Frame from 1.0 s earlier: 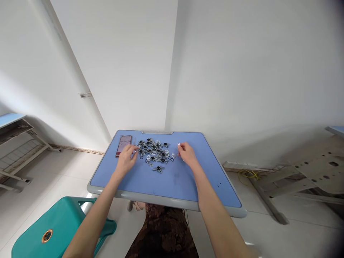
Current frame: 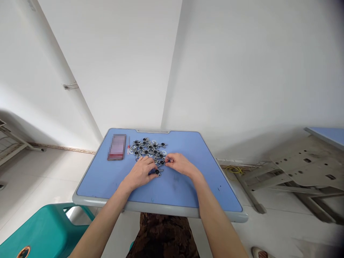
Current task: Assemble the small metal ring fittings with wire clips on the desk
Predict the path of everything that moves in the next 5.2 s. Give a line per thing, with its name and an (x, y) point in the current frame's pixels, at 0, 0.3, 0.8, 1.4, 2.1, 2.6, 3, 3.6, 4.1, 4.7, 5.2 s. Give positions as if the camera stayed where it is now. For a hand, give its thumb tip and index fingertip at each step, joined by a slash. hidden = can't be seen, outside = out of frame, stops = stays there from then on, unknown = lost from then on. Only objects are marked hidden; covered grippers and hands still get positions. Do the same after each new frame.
small white ring: (167, 160) (165, 158) (165, 156) (155, 158) (153, 158) (162, 165) (161, 169) hidden hidden hidden hidden
left hand: (159, 175)/(157, 171) (151, 163)/(151, 162) (148, 162)/(150, 162) (153, 159)/(157, 154) (152, 153)/(150, 158) (158, 176)/(156, 172) (154, 173)/(159, 171) (156, 173)/(157, 171) stops
right hand: (167, 164)/(167, 165) (167, 161)/(166, 163) (164, 160)/(164, 163) (154, 157)/(154, 160) (156, 158)/(153, 159) (162, 165)/(163, 169) (162, 169)/(162, 173) (163, 170)/(164, 173) (163, 170)/(163, 173) (164, 170)/(161, 171) (171, 162)/(170, 166)

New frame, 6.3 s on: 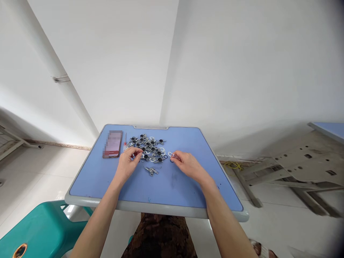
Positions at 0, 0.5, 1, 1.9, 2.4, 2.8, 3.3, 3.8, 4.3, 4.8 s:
small black ring: (172, 160) (172, 162) (167, 161) (161, 165) (157, 171) (155, 168) hidden hidden hidden hidden
left hand: (141, 153)/(143, 153) (142, 154)/(145, 154) (158, 161)/(160, 160) (155, 163)/(155, 163) (149, 172)/(153, 169) (148, 172)/(153, 168) (152, 172)/(153, 169) (148, 167)/(153, 163) (141, 153)/(140, 157) (138, 158)/(144, 155)
right hand: (173, 157)/(174, 160) (173, 159)/(174, 163) (168, 158)/(169, 162) (163, 165)/(163, 169) (160, 169)/(160, 172) (155, 164)/(155, 169) (164, 160)/(164, 164) (165, 162)/(164, 165) (170, 153)/(174, 161) (172, 153)/(170, 157)

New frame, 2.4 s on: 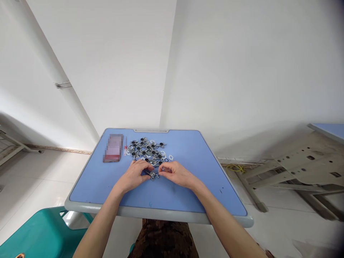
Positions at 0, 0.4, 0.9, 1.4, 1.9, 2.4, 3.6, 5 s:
small white ring: (171, 158) (171, 158) (171, 158) (171, 158) (172, 156) (171, 156) (172, 155) (152, 165)
left hand: (149, 176)/(153, 173) (149, 176)/(153, 172) (152, 176)/(154, 174) (149, 171)/(153, 167) (141, 157)/(140, 161) (138, 161)/(144, 158) (146, 159)/(149, 158) (151, 160)/(150, 164)
right hand: (160, 173)/(160, 176) (156, 168)/(156, 173) (164, 163)/(164, 167) (166, 165)/(165, 169) (170, 156)/(175, 164) (172, 157)/(171, 160) (171, 158)/(172, 157) (154, 162)/(155, 166)

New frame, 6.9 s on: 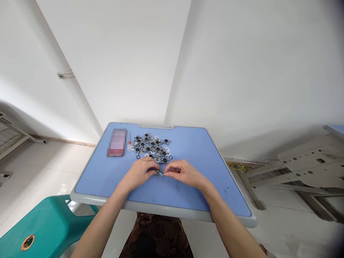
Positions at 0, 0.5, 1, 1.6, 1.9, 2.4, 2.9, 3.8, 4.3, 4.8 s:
left hand: (157, 171)/(161, 171) (157, 170)/(160, 172) (156, 172)/(160, 171) (155, 173)/(159, 169) (157, 173)/(160, 171) (156, 168)/(158, 166) (155, 168)/(158, 163) (157, 169)/(157, 166) (159, 171)/(159, 169) (159, 173)/(159, 173)
right hand: (165, 173)/(166, 176) (162, 172)/(162, 175) (161, 168)/(162, 171) (164, 165)/(165, 168) (163, 176)/(164, 174) (164, 168)/(164, 170) (164, 168)/(163, 168) (165, 168)/(165, 170) (166, 171)/(166, 173) (167, 174)/(169, 177)

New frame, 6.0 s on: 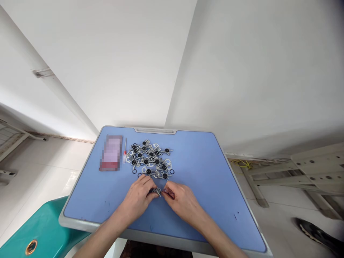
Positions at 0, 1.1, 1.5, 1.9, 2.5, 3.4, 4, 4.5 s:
right hand: (165, 191)/(168, 196) (167, 192)/(169, 197) (165, 192)/(169, 196) (178, 177)/(179, 180) (170, 180)/(166, 182) (164, 189)/(167, 195) (173, 186)/(172, 190) (176, 196)/(173, 196)

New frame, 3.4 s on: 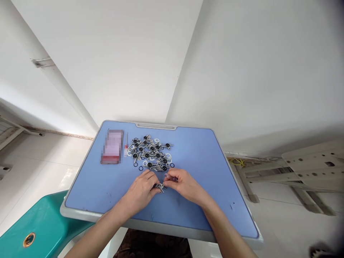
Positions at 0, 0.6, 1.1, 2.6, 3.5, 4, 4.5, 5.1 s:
right hand: (165, 182)/(168, 187) (174, 179)/(173, 182) (177, 188)/(174, 188) (166, 182)/(165, 187) (166, 183)/(165, 185) (167, 186)/(169, 191) (166, 184)/(163, 189) (179, 173)/(173, 181)

